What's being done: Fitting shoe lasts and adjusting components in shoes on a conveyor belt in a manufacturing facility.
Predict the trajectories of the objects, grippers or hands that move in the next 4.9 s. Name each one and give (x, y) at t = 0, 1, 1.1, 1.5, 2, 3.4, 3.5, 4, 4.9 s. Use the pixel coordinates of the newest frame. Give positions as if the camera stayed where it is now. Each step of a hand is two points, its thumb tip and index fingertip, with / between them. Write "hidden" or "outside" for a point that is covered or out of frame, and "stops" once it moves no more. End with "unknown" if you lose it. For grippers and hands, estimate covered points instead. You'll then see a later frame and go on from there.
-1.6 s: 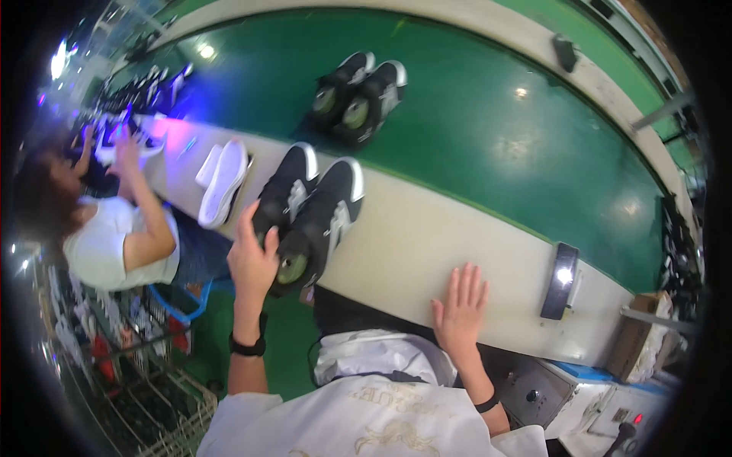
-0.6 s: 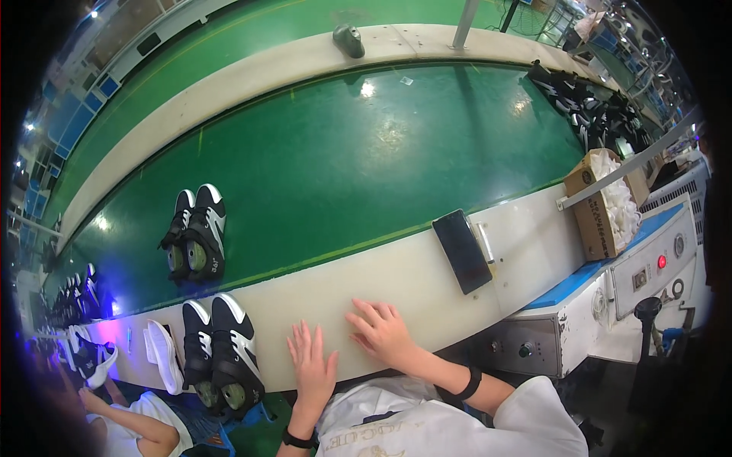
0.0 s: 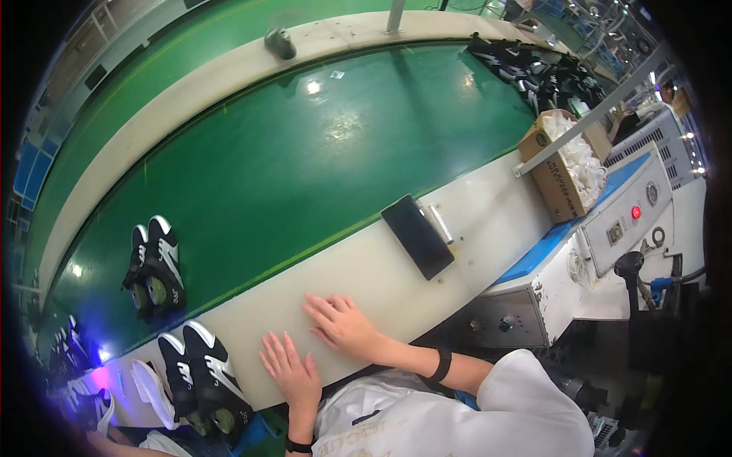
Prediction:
left hand: (307, 358)/(284, 335) (308, 355)/(284, 333) (308, 355)/(285, 333) (309, 355)/(296, 333) (312, 354)/(306, 336) (312, 354)/(307, 335) (312, 354)/(307, 335) (313, 354)/(307, 335) (321, 354)/(313, 332)
right hand: (314, 330)/(307, 306) (315, 329)/(303, 305) (315, 331)/(302, 309) (327, 348)/(308, 342) (334, 351)/(313, 353) (328, 349)/(316, 352) (328, 348)/(317, 352) (329, 348)/(318, 352) (337, 346)/(326, 347)

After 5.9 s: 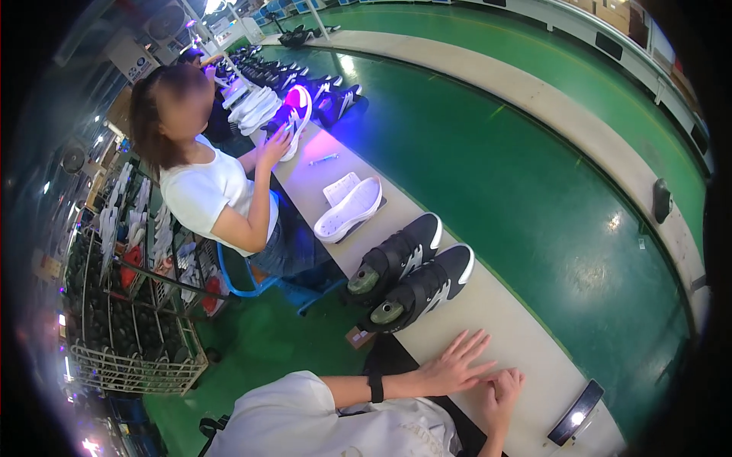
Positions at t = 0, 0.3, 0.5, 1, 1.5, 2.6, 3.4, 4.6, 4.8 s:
black and white sneaker on green last: hidden hidden hidden hidden hidden hidden hidden (641, 372) (634, 339)
right hand: (490, 386)/(487, 383) (491, 386)/(488, 384) (491, 385)/(487, 383) (490, 387)/(486, 383) (485, 388)/(482, 384) (660, 358)/(663, 352) unknown

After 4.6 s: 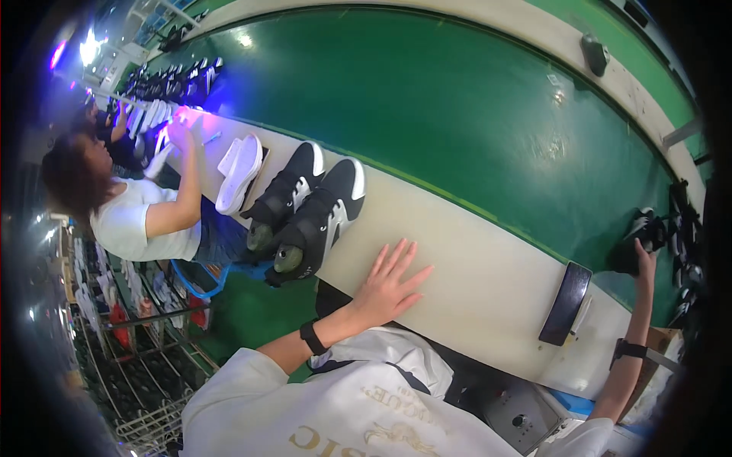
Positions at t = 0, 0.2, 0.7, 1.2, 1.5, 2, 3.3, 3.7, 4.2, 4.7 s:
black and white sneaker on green last: (638, 240) (612, 205) (440, 277) (416, 291) (423, 289) (431, 284) (437, 285) (446, 276) stops
left hand: (415, 294)/(426, 270) (354, 280)/(361, 260) (434, 337)/(419, 272) (405, 307)/(423, 271) (408, 265)/(409, 263) (383, 338)/(400, 332) (417, 320)/(425, 289) (409, 275)/(400, 257) (410, 244)/(404, 237) (412, 232)/(408, 240)
right hand: (643, 241)/(642, 241) (626, 210)/(617, 206) (445, 337)/(474, 304) (419, 314)/(432, 272) (431, 315)/(424, 291) (416, 331)/(415, 281) (468, 239)/(454, 208) (444, 262)/(439, 226) (424, 248)/(430, 246) (404, 283)/(415, 262)

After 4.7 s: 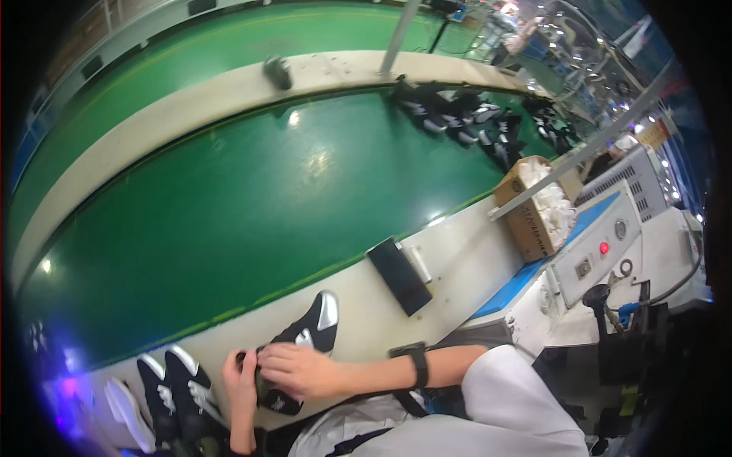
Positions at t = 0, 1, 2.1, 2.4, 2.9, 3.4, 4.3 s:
black and white sneaker on green last: (297, 351) (217, 385) stops
black and white sneaker on green last: (417, 107) (417, 107) (417, 107) (401, 133) (267, 343) (280, 397) (283, 393)
left hand: (249, 352)/(253, 359) (306, 396)/(281, 368) (309, 401)/(275, 374) (316, 393)/(287, 363) (261, 385)/(244, 362) (286, 384)/(283, 377) (317, 407)/(306, 393)
right hand: (277, 390)/(266, 372) (398, 155)/(412, 139) (440, 156)/(455, 152) (406, 139)/(424, 131) (353, 315)/(315, 298) (346, 371)/(303, 371) (341, 387)/(304, 377)

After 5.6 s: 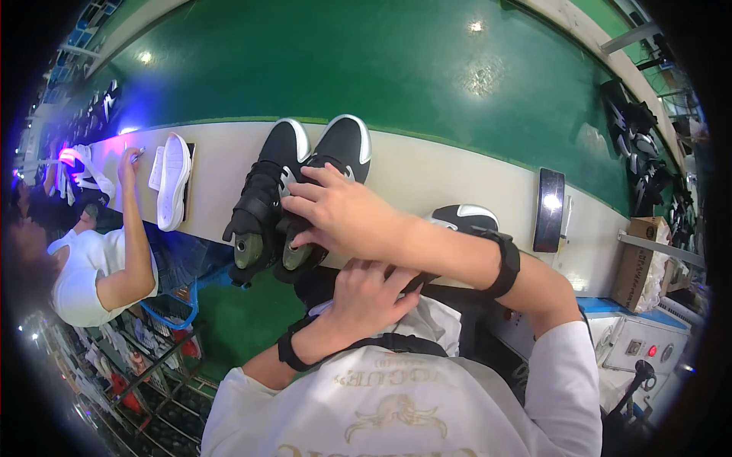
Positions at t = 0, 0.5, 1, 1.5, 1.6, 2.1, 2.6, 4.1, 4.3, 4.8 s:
black and white sneaker on green last: (326, 189) (446, 177) (401, 52) (379, 49) stops
black and white sneaker on green last: (435, 246) (357, 208) (349, 53) (327, 51) stops
black and white sneaker on green last: (638, 107) (638, 107) (638, 107) (638, 107) (638, 107) (622, 95) (576, 71) (430, 224) (437, 229) (444, 215)
left hand: (410, 284)/(413, 262) (355, 253)/(340, 234) (360, 76)/(360, 51) (393, 232)/(396, 194) (391, 233)/(395, 195) (393, 235)/(393, 197) (409, 228)/(411, 190) (399, 293)/(410, 287) (422, 255)/(421, 224) (417, 246)/(413, 233)
right hand: (298, 235)/(291, 196) (468, 172)/(463, 151) (420, 57)/(421, 39) (604, 132)/(623, 138) (604, 133)/(623, 139) (583, 125)/(604, 132) (568, 108)/(563, 111) (439, 254)/(420, 217) (428, 252)/(415, 216) (466, 249)/(467, 238)

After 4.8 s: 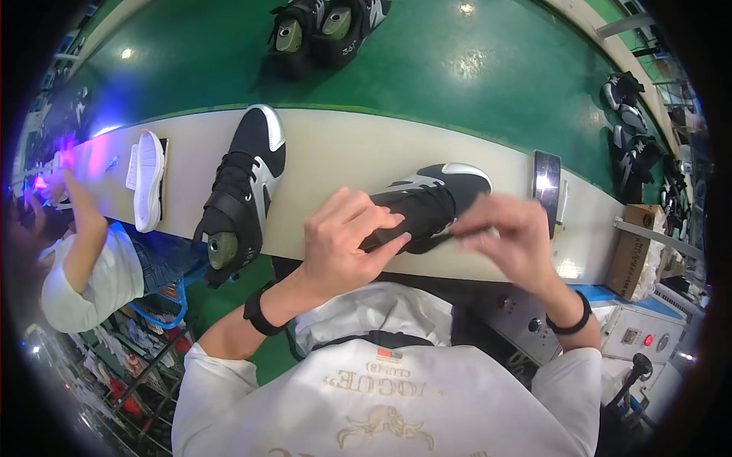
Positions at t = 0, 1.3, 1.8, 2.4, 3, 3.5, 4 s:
black and white sneaker on green last: (244, 189) (250, 181) (414, 167) (406, 51) (396, 49) stops
black and white sneaker on green last: (421, 208) (365, 231) (352, 160) (364, 35) (350, 39) stops
black and white sneaker on green last: (633, 167) (633, 167) (633, 167) (633, 167) (611, 156) (610, 148) (464, 174)
left hand: (397, 236)/(392, 223) (340, 283)/(331, 266) (354, 234)/(336, 190) (368, 54)/(358, 25) (342, 215)/(347, 177) (346, 214)/(350, 175) (442, 240)/(417, 177)
right hand: (451, 241)/(452, 228) (238, 189)/(236, 177) (414, 201)/(410, 175) (426, 47)/(429, 35) (623, 186)/(632, 182) (602, 147)/(604, 150) (485, 219)/(495, 186)

